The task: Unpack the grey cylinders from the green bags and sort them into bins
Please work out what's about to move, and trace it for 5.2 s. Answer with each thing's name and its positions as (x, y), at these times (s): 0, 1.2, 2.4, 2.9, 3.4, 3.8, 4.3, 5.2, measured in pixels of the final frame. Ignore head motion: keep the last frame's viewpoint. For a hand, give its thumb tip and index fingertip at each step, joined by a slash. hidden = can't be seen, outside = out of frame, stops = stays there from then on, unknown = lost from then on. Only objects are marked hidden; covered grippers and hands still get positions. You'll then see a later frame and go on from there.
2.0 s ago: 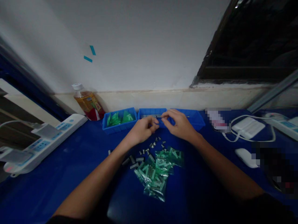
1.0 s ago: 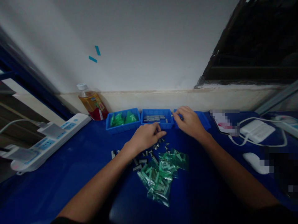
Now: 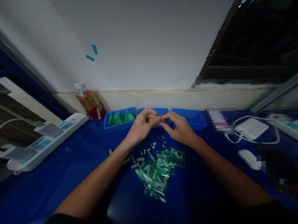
small metal screw: (160, 118) (177, 117) hidden hidden hidden hidden hidden hidden
small metal screw: hidden hidden (162, 118) (173, 113) hidden hidden hidden hidden
left hand: (162, 118)/(157, 116) (157, 141)/(156, 141) (162, 123)/(163, 123) (158, 144)/(158, 140) (158, 129)/(160, 127) (159, 123)/(156, 116) (160, 125)/(162, 119) (162, 126)/(161, 130)
right hand: (162, 124)/(162, 124) (177, 114)/(179, 118) (164, 120)/(163, 119) (174, 114)/(174, 116) (173, 113)/(172, 112) (162, 125)/(155, 121) (160, 125)/(163, 125) (165, 124)/(163, 124)

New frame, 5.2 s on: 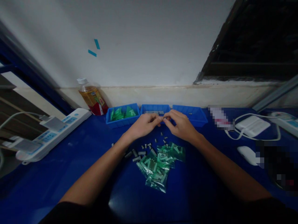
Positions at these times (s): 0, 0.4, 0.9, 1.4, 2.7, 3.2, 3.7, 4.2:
small metal screw: (163, 118) (180, 113) hidden hidden hidden hidden hidden hidden
small metal screw: hidden hidden hidden (159, 138) (160, 135) (172, 121) hidden hidden
left hand: (163, 121)/(162, 125) (152, 138)/(154, 137) (150, 138)/(154, 135) (154, 138)/(157, 136) (159, 138)/(160, 138) (148, 137)/(150, 137) (150, 144)/(147, 144) (156, 142)/(153, 147)
right hand: (166, 119)/(164, 119) (182, 113)/(182, 114) (165, 139)/(165, 134) (161, 140)/(161, 138) (161, 138)/(161, 137) (174, 123)/(174, 125) (184, 119)/(184, 120) (157, 146)/(155, 145)

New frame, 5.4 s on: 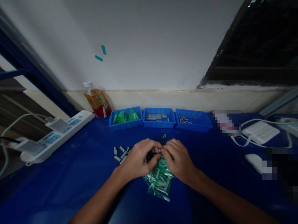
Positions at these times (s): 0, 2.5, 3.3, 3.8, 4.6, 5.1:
left hand: (159, 153)/(162, 150) (159, 147)/(160, 147) (160, 154)/(164, 150) (159, 148)/(159, 153) (153, 148)/(153, 148) (158, 146)/(159, 149)

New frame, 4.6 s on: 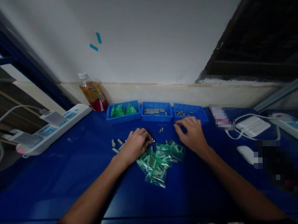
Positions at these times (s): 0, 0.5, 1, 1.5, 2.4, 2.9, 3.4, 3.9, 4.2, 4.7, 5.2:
grey cylinder: hidden hidden hidden hidden hidden hidden (156, 157) (154, 143) (156, 142) (155, 135) (162, 112)
pile of green bags: (154, 167) (154, 167) (154, 167) (154, 167) (154, 167) (154, 167) (154, 177) (153, 180) stops
left hand: (150, 141)/(150, 140) (156, 139)/(156, 141) (155, 142)/(157, 141) (154, 139)/(157, 141) (154, 138)/(154, 138) (151, 147)/(155, 145) (150, 155)/(154, 152) (152, 144)/(153, 145) (154, 142)/(154, 144) (153, 138)/(152, 136) (146, 148)/(145, 147)
right hand: (176, 124)/(176, 123) (159, 143)/(157, 139) (160, 142)/(160, 141) (160, 141)/(159, 139) (159, 144)/(155, 140) (186, 116)/(186, 116) (167, 133)/(168, 128) (157, 147)/(155, 141) (158, 144)/(157, 143) (159, 135)/(158, 133) (163, 112)/(164, 109)

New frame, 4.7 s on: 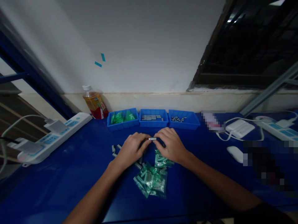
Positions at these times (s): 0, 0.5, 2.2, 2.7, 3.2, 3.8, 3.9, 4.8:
grey cylinder: (152, 139) (159, 118) hidden hidden hidden hidden hidden hidden
grey cylinder: hidden (148, 150) (158, 147) (159, 146) (159, 142) (160, 139) (157, 137) (162, 117)
left hand: (150, 141)/(150, 140) (145, 152)/(143, 151) unknown
right hand: (156, 139)/(156, 137) (160, 118)/(161, 115) (161, 151)/(160, 150) (162, 150)/(161, 148) (166, 145)/(165, 151) (162, 143)/(160, 140) (159, 142)/(158, 139) (163, 115)/(162, 113)

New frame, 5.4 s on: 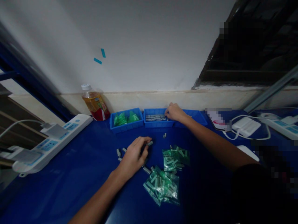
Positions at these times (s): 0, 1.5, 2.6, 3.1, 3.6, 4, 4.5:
grey cylinder: (149, 144) (148, 157) (152, 154) (150, 143) (164, 124) (149, 117) (148, 117)
grey cylinder: hidden hidden hidden hidden hidden (148, 152) (147, 144)
left hand: (148, 146)/(152, 142) (146, 158)/(147, 157) (151, 155)/(150, 155) (147, 144)/(147, 147) (147, 152)/(143, 148) (148, 154)/(146, 153) (147, 146)/(148, 146)
right hand: (167, 113)/(167, 114) (163, 119)/(164, 118) (160, 119)/(161, 118) (154, 140)/(152, 138) (166, 128)/(167, 128) (152, 117)/(152, 117) (152, 119)/(151, 122)

